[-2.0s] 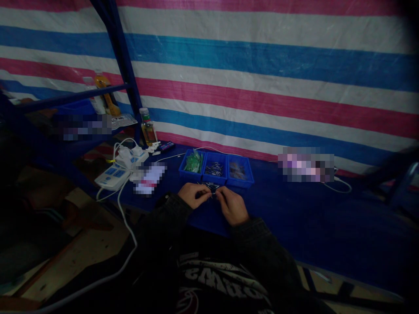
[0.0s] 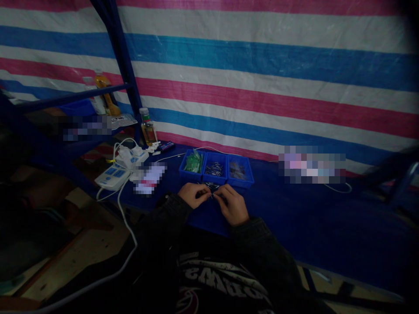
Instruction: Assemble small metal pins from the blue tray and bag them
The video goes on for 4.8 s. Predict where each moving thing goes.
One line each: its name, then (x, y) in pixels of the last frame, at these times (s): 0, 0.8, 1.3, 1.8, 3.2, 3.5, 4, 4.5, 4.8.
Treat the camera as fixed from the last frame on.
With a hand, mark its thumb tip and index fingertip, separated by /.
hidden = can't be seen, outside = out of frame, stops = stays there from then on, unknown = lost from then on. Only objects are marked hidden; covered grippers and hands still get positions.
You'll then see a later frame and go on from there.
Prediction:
small metal pins: (212, 194) (213, 194) (213, 188) (213, 184) (213, 187) (214, 190) stops
left hand: (210, 195)/(210, 196) (211, 196)/(211, 197) (208, 189)/(208, 190) (205, 184)/(205, 186) (208, 187)/(208, 189) (211, 192)/(213, 189) (211, 195)/(212, 195) stops
right hand: (217, 195)/(214, 196) (216, 195)/(213, 198) (221, 191)/(218, 192) (222, 182)/(219, 179) (220, 193)/(220, 194) (219, 192)/(216, 194) (216, 195)/(211, 195) stops

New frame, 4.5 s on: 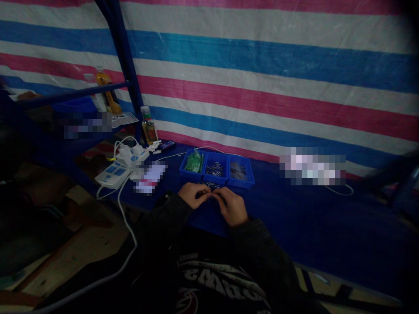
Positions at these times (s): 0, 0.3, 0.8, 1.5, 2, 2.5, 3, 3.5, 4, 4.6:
left hand: (211, 196)/(212, 196) (210, 194)/(211, 196) (211, 194)/(211, 196) (210, 193)/(211, 194) (211, 193)/(210, 194) (210, 191)/(210, 193) (211, 195)/(211, 196) (211, 197)/(211, 198) (210, 192)/(210, 193) (207, 186)/(207, 187)

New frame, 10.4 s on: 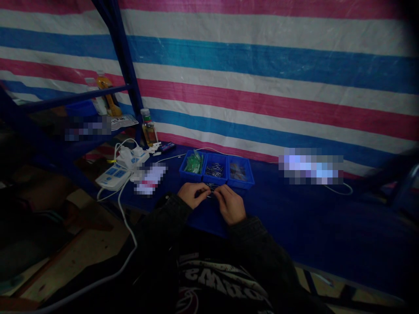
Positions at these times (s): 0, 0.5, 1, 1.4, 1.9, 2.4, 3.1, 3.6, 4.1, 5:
right hand: (216, 192)/(214, 195) (216, 192)/(213, 194) (218, 191)/(215, 195) (222, 191)/(217, 191) (215, 194)/(213, 197) (218, 192)/(215, 193) (216, 193)/(214, 196) (217, 192)/(215, 196) (224, 188)/(223, 190) (217, 190)/(215, 190)

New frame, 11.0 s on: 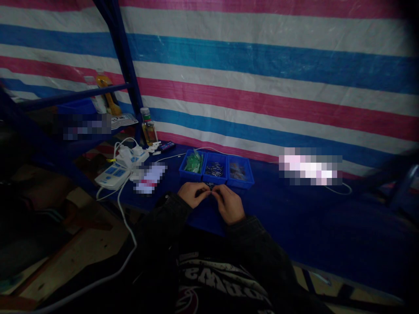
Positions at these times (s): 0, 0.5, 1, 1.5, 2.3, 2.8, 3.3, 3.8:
left hand: (210, 193)/(210, 194) (210, 193)/(210, 194) (210, 192)/(210, 194) (209, 189)/(209, 192) (210, 194)/(211, 194) (210, 193)/(210, 194) (210, 192)/(210, 192) (203, 182)/(203, 184)
right hand: (214, 193)/(212, 193) (215, 193)/(212, 193) (216, 191)/(215, 194) (220, 190)/(217, 191) (216, 193)/(212, 195) (216, 193)/(212, 193) (216, 192)/(213, 192) (222, 189)/(219, 189)

